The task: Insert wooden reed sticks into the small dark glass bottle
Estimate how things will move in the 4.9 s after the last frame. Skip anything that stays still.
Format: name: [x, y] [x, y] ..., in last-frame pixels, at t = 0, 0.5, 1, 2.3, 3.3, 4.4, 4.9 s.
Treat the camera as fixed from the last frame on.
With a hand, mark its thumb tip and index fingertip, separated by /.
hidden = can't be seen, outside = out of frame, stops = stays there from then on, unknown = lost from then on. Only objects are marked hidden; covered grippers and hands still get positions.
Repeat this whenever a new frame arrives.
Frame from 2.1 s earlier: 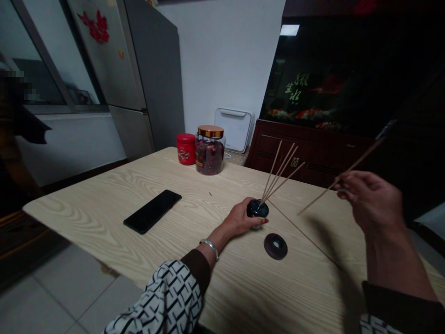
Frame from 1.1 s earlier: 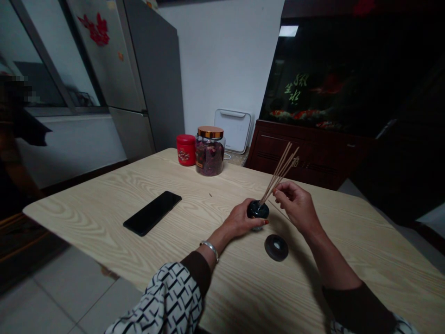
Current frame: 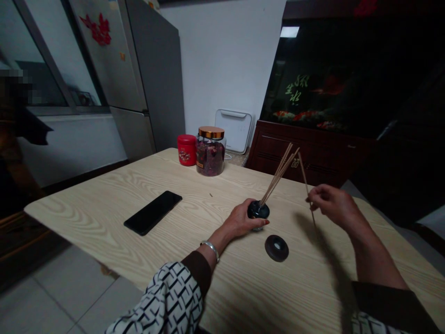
small dark glass bottle: [258, 212] [258, 213] [258, 212] [266, 199] [266, 199] [258, 207] [258, 212]
bunch of wooden reed sticks: hidden hidden [276, 173] [289, 159] [289, 159] [338, 140] [296, 224]
wooden reed stick: [307, 189] [316, 166] [277, 175] hidden hidden hidden hidden
left hand: [269, 223]/[261, 206] [269, 223]/[261, 205] [268, 223]/[260, 206] [264, 165]/[266, 130] [251, 184]/[253, 148] [264, 222]/[259, 200] [264, 227]/[261, 204]
right hand: [310, 198]/[310, 198] [299, 177]/[303, 174] [265, 200]/[271, 195] [362, 157]/[351, 126] [364, 185]/[349, 148] [312, 159]/[304, 170] [299, 231]/[299, 226]

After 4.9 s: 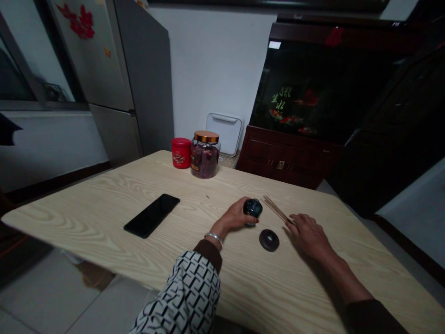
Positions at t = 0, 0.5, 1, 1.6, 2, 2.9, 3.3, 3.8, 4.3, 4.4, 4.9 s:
small dark glass bottle: [252, 210] [253, 209] [252, 210] [253, 210] [252, 210] [251, 210] [252, 209] [253, 209] [262, 217] stops
round dark bottle cap: [269, 239] [275, 197] [258, 195] [259, 196] [257, 197] [256, 198] [257, 196] [258, 196] [266, 201] stops
bunch of wooden reed sticks: [285, 218] [298, 225] stops
left hand: [259, 222]/[255, 203] [258, 223]/[255, 202] [258, 223]/[256, 203] [258, 223]/[256, 203] [259, 222]/[256, 202] [258, 222]/[257, 203] [259, 222]/[257, 202] [258, 225]/[256, 201] [249, 198]/[242, 207] [252, 175]/[246, 196] [241, 143]/[238, 189]
right hand: [287, 224]/[287, 220] [269, 207]/[273, 193] [256, 200]/[261, 190] [260, 185]/[260, 175] [269, 183]/[272, 181] [255, 204]/[256, 183] [254, 202]/[253, 190] [253, 204]/[256, 189] [284, 190]/[279, 199] [318, 171]/[302, 196] [363, 159]/[338, 197]

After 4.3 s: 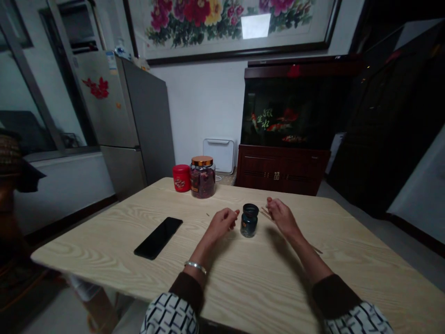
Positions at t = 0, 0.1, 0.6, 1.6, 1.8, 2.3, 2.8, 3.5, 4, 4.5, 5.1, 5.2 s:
round dark bottle cap: [250, 210] [250, 210] [250, 210] [247, 206] [246, 208] [246, 207] [248, 206] [268, 238] stops
wooden reed stick: hidden hidden hidden hidden hidden hidden hidden hidden hidden [289, 187] [269, 179] [265, 184]
left hand: [239, 209]/[235, 219] [235, 189]/[234, 207] [220, 167]/[223, 202] unknown
right hand: [266, 198]/[266, 207] [284, 179]/[279, 201] [307, 166]/[299, 197] [242, 210]/[250, 206] [250, 220]/[238, 202] [245, 218]/[239, 197] [245, 214]/[248, 204] [269, 242]/[273, 231] [288, 224]/[288, 228] [289, 186]/[290, 185] [265, 185]/[267, 183] [261, 188]/[262, 187]

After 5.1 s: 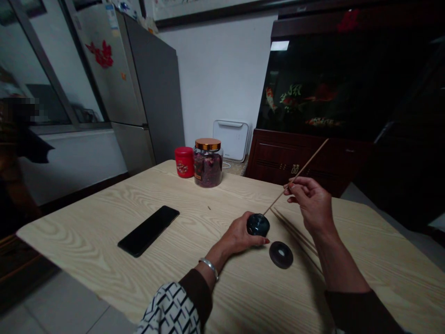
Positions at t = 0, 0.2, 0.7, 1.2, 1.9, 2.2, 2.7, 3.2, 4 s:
wooden reed stick: [296, 176] [288, 182] [270, 188] [270, 187] [270, 188] [269, 188] stops
wooden reed stick: hidden hidden hidden hidden [297, 231] [312, 182] [294, 179] [272, 186] [273, 185]
right hand: [289, 183]/[292, 181] [282, 187]/[284, 186] [294, 212]/[296, 216] [295, 238]/[295, 237] [294, 233]/[294, 233] [310, 188]/[311, 191] [285, 189]/[287, 192] [277, 213]/[277, 217] [296, 234]/[294, 233]

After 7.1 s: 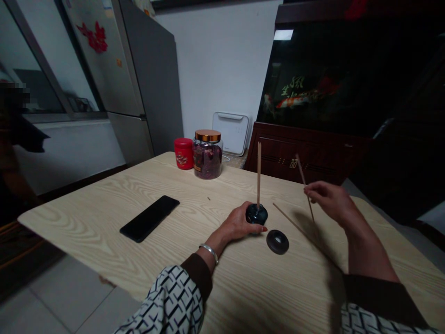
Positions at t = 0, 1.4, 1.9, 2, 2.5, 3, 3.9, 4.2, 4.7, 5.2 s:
wooden reed stick: hidden hidden hidden hidden [304, 215] [310, 166] [263, 174] hidden hidden hidden
wooden reed stick: [307, 237] [307, 237] [307, 237] [307, 237] [307, 237] [307, 237] [307, 237] [306, 216] [304, 173] [283, 169]

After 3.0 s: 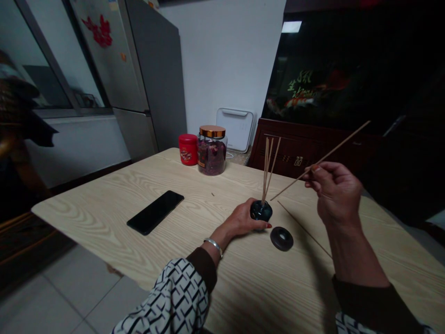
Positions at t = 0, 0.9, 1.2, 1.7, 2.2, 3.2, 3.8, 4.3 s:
small dark glass bottle: [261, 212] [261, 212] [261, 212] [261, 212] [261, 212] [266, 198] [274, 198] [274, 198]
bunch of wooden reed sticks: hidden hidden hidden hidden hidden [273, 161] [285, 155] [285, 155]
wooden reed stick: [318, 162] [268, 170] hidden hidden hidden hidden hidden hidden
wooden reed stick: [310, 236] [310, 236] [311, 214] [313, 169] [291, 164] hidden hidden hidden
left hand: [271, 227]/[263, 206] [271, 228]/[263, 206] [271, 228]/[263, 206] [271, 228]/[264, 205] [271, 228]/[263, 205] [263, 224]/[251, 191] [264, 196]/[263, 171] [260, 153]/[250, 87]
right hand: [311, 167]/[316, 168] [304, 219]/[302, 219] unknown

